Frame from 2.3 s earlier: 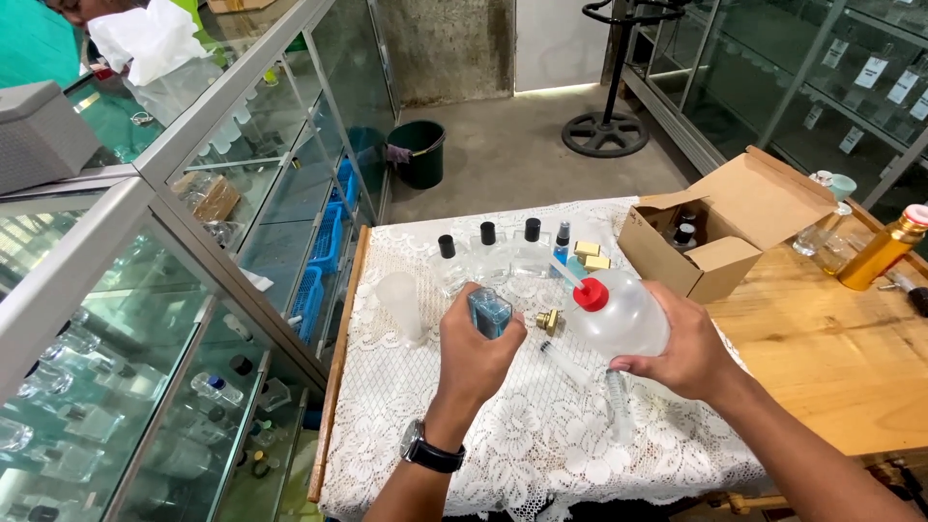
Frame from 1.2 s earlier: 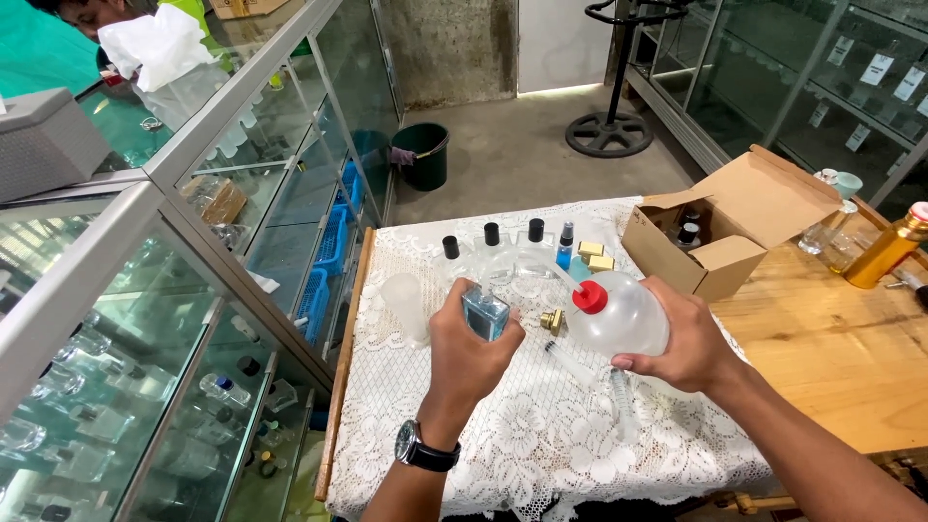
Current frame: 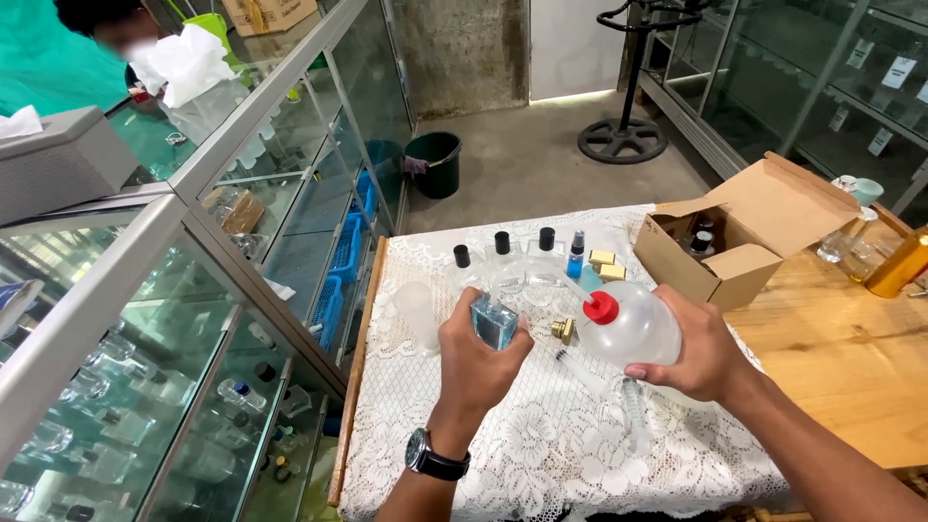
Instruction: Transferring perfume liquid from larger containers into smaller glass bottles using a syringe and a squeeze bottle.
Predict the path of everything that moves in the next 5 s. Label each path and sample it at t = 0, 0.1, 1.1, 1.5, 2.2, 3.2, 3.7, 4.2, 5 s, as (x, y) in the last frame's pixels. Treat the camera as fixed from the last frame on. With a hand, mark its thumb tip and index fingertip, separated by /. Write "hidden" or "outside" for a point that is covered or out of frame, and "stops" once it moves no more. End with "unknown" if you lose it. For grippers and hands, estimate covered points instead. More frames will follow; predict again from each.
white squeeze bottle with red cap: (634, 329) (635, 325) (608, 327) (646, 317) (751, 222) (388, 225) (413, 252) stops
square blue perfume bottle: (494, 322) (496, 319) (474, 335) (479, 348) (507, 359) (507, 363) (505, 363) (502, 359) (500, 353)
gold square spray cap: (564, 331) (564, 331) (564, 331) (564, 331) (564, 331) (564, 331) (564, 331) (564, 331) (573, 309)
left hand: (522, 319)/(507, 307) (524, 319)/(508, 306) (501, 330)/(484, 331) (510, 344)/(491, 343) (538, 367)/(514, 347) (530, 374)/(506, 350) (531, 373)/(508, 352) (530, 368)/(509, 346) (526, 362)/(504, 344)
right hand: (624, 368)/(640, 315) (623, 368)/(639, 313) (603, 369)/(617, 304) (637, 351)/(643, 293) (782, 248)/(800, 158) (348, 239)/(387, 190) (392, 264)/(429, 207) (633, 335)/(636, 315) (577, 338)/(559, 327)

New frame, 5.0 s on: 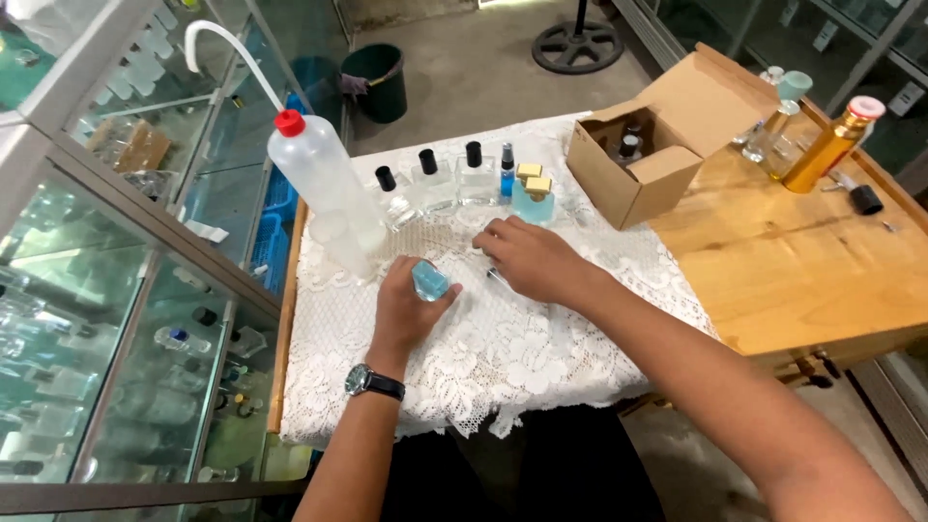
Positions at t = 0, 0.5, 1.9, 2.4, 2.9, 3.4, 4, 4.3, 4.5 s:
square blue perfume bottle: (429, 281) (415, 270) (431, 277) stops
gold square spray cap: (492, 229) (498, 217) (477, 247) (480, 248) (480, 246) (480, 235) (474, 239) (480, 234) (471, 245)
left hand: (456, 288)/(433, 271) (432, 278)/(411, 263) (445, 286)/(430, 265) stops
right hand: (503, 259)/(487, 250) (478, 212)/(467, 214) (457, 237)/(458, 253) (459, 236)/(462, 256) (456, 239)/(456, 249) (475, 240)/(458, 233) (475, 242)/(454, 239) (481, 238)/(460, 235) (473, 247)/(449, 242)

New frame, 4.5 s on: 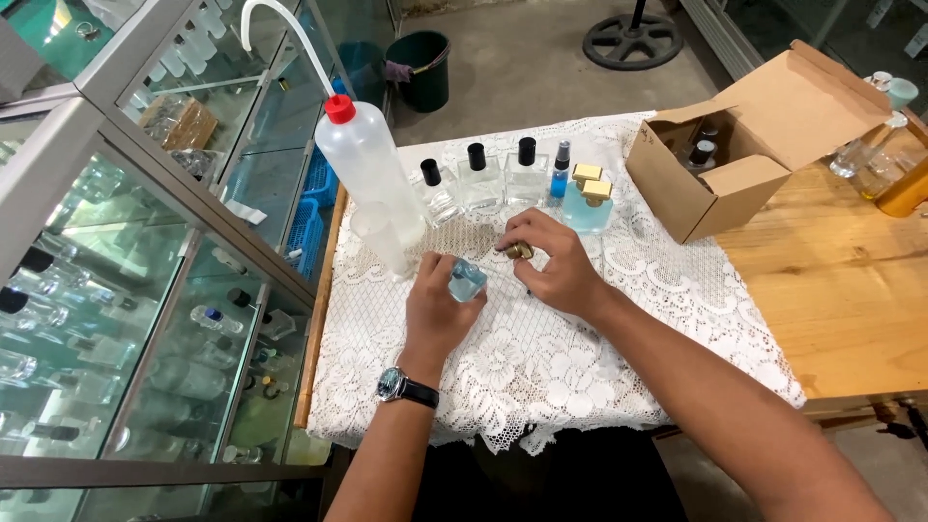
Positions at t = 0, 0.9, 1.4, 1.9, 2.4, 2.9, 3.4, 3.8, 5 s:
square blue perfume bottle: (465, 281) (487, 295) (484, 290) (488, 297) stops
gold square spray cap: (518, 251) (500, 280) (497, 265) (515, 276) (510, 287) (511, 286) (505, 283) (512, 280) (503, 283)
left hand: (481, 291)/(467, 270) (502, 310)/(487, 288) (500, 304)/(484, 285) (503, 312)/(486, 290) stops
right hand: (518, 253)/(494, 246) (495, 265)/(517, 300) (492, 268)/(477, 257) (494, 273)/(521, 296) (502, 264)/(539, 300) (500, 264)/(534, 301) (488, 261)/(504, 280) (493, 275)/(515, 292) (495, 269)/(524, 301)

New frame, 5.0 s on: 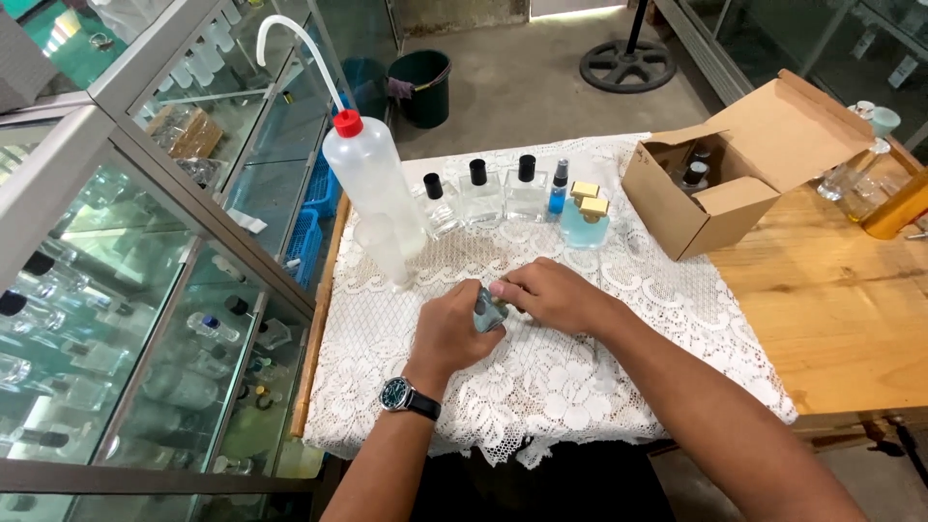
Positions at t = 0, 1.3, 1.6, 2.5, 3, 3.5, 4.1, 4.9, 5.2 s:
square blue perfume bottle: (489, 312) (487, 303) (484, 304) (570, 241) (590, 243) stops
gold square spray cap: (502, 294) (509, 280) (505, 287) (580, 223) (608, 228) (599, 221) stops
dark metallic bottle cap: (696, 171) (696, 171) (696, 171) (696, 171) (696, 171) (696, 171) hidden hidden (714, 159)
left hand: (501, 325)/(484, 305) (496, 320)/(479, 299) (500, 316)/(480, 291) (486, 295)/(479, 304) stops
right hand: (494, 280)/(522, 313) (487, 282)/(518, 302) (484, 308)/(493, 297) (579, 252)/(575, 217) (599, 258)/(601, 223) (604, 258)/(612, 221) (706, 160)/(701, 145) (695, 184)/(694, 174) (707, 167)/(712, 158)

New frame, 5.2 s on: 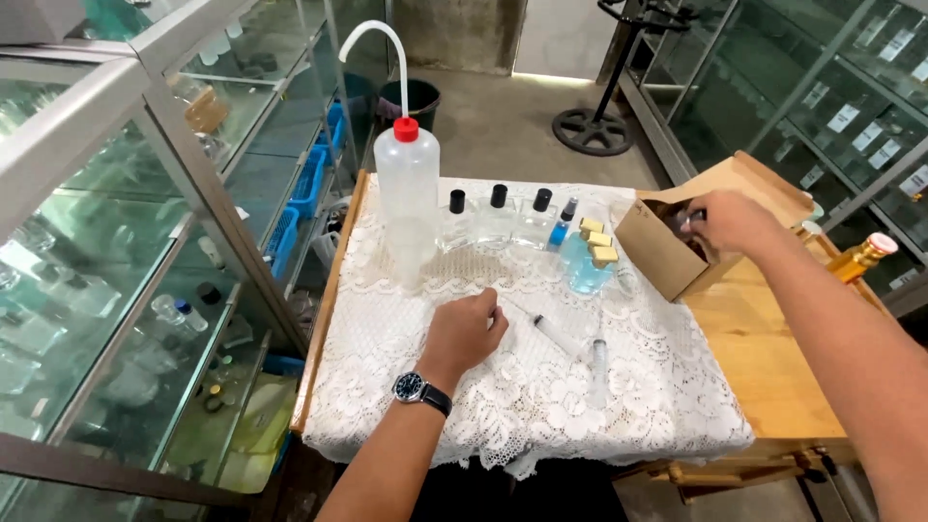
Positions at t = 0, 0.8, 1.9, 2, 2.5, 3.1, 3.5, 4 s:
small frosted glass bottle: (687, 228) (495, 308) (483, 296) (473, 295) (473, 296) (465, 290) (474, 291) (473, 295)
dark metallic bottle cap: (697, 216) (510, 282) (562, 252) (545, 264) (510, 299) (490, 323) hidden hidden
left hand: (499, 309)/(491, 319) (507, 319)/(497, 289) (498, 306)/(489, 287) (490, 295)/(481, 281) (491, 294)/(476, 283) (486, 290)/(464, 279) (495, 296)/(474, 281) (497, 300)/(480, 287)
right hand: (693, 222)/(695, 215) (498, 287)/(520, 301) (558, 258)/(549, 248) (540, 267)/(536, 255) (510, 308)/(508, 304) (501, 326)/(497, 322) (511, 318)/(505, 313) (510, 316)/(498, 308)

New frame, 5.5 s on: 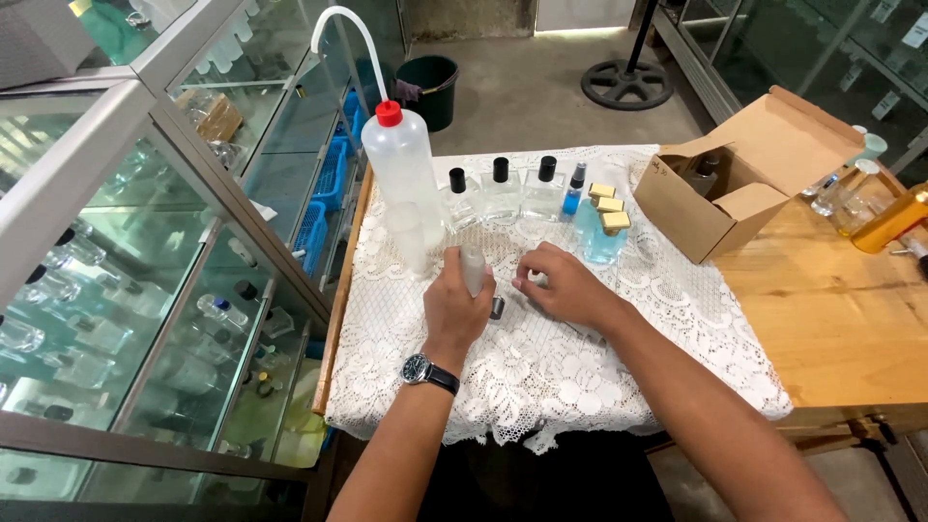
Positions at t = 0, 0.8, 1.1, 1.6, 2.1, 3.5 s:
clear square glass bottle: (500, 197) (500, 197) (495, 202) (501, 217) (509, 260) (521, 291)
black cylindrical spray cap: (500, 170) (500, 170) (500, 177) (513, 197) (540, 231) (578, 229)
left hand: (487, 269)/(468, 255) (473, 277)/(456, 250) (479, 270)/(461, 243) (492, 272)/(464, 237) (542, 302)/(488, 236) (540, 309)/(519, 262)
right hand: (518, 284)/(519, 287) (506, 202)/(497, 159) (503, 203)/(493, 169) (514, 222)/(509, 198) (512, 250)/(532, 224) (562, 240)/(558, 237)

